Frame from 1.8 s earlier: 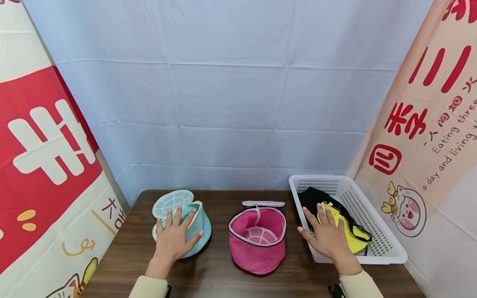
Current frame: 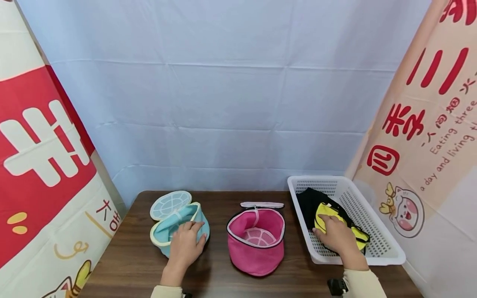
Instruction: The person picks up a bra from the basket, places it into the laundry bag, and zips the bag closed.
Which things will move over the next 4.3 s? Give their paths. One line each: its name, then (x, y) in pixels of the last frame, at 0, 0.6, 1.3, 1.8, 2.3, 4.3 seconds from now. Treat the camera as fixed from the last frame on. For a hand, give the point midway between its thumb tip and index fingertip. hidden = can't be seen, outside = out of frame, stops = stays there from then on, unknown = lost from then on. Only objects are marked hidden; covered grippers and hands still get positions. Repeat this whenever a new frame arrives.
yellow bra with black straps: (335, 220) (335, 220) (335, 220) (335, 220) (335, 220) (325, 226)
left hand: (211, 228) (223, 226) (234, 222) (237, 220) (238, 220) (241, 221)
right hand: (322, 223) (329, 221) (329, 219) (329, 217) (332, 217) (343, 221)

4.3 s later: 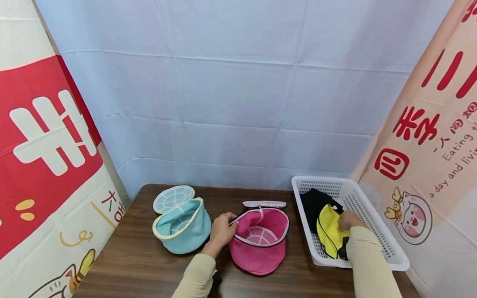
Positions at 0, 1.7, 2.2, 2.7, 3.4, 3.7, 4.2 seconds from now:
yellow bra with black straps: (332, 230) (330, 231) (330, 231) (333, 231) (334, 225) (334, 224) (333, 216)
right hand: (347, 224) (340, 217) (339, 217) (343, 215) (350, 211) (351, 209) (353, 203)

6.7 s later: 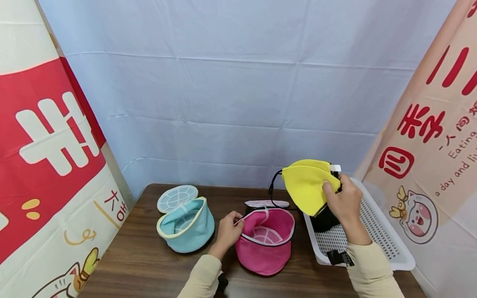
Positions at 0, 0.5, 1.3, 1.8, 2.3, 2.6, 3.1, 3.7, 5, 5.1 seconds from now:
yellow bra with black straps: (308, 187) (300, 192) (285, 202) (279, 206) (275, 211) (273, 215) (271, 222) (271, 225) stops
right hand: (336, 182) (327, 185) (308, 196) (300, 196) (296, 201) (295, 203) (289, 208) (286, 210) (286, 218) (285, 217)

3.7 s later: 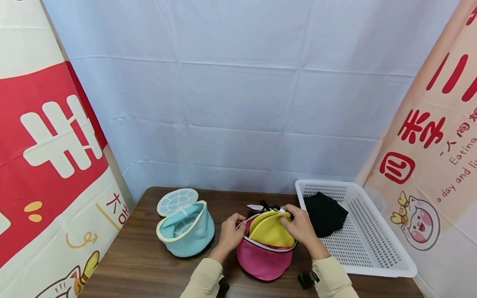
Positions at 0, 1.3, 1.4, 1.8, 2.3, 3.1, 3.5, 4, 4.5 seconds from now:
yellow bra with black straps: (271, 229) (272, 232) (272, 232) (271, 234) (271, 235) (267, 235) (264, 236) stops
right hand: (286, 214) (286, 223) (285, 222) (281, 221) (279, 226) (272, 230) (271, 231) stops

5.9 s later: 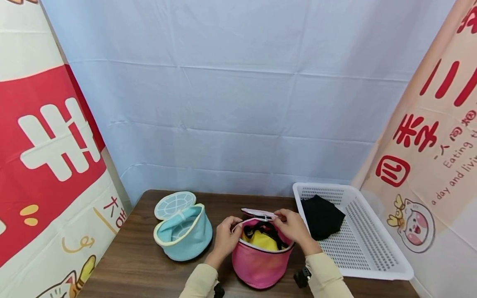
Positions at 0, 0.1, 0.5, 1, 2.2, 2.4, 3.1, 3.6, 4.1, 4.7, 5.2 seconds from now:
right hand: (279, 215) (279, 214) (282, 211) (285, 211) (288, 212) (288, 211) (287, 209) (288, 203) (291, 204) (292, 203) (293, 210)

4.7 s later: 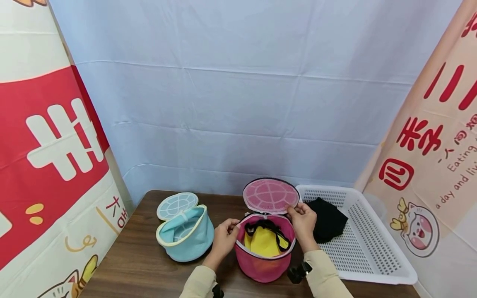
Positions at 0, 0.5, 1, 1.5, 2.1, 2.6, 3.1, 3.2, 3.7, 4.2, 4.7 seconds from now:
right hand: (294, 205) (295, 212) (296, 214) (295, 218) (294, 222) (292, 222) (292, 215) (291, 215) (287, 219) stops

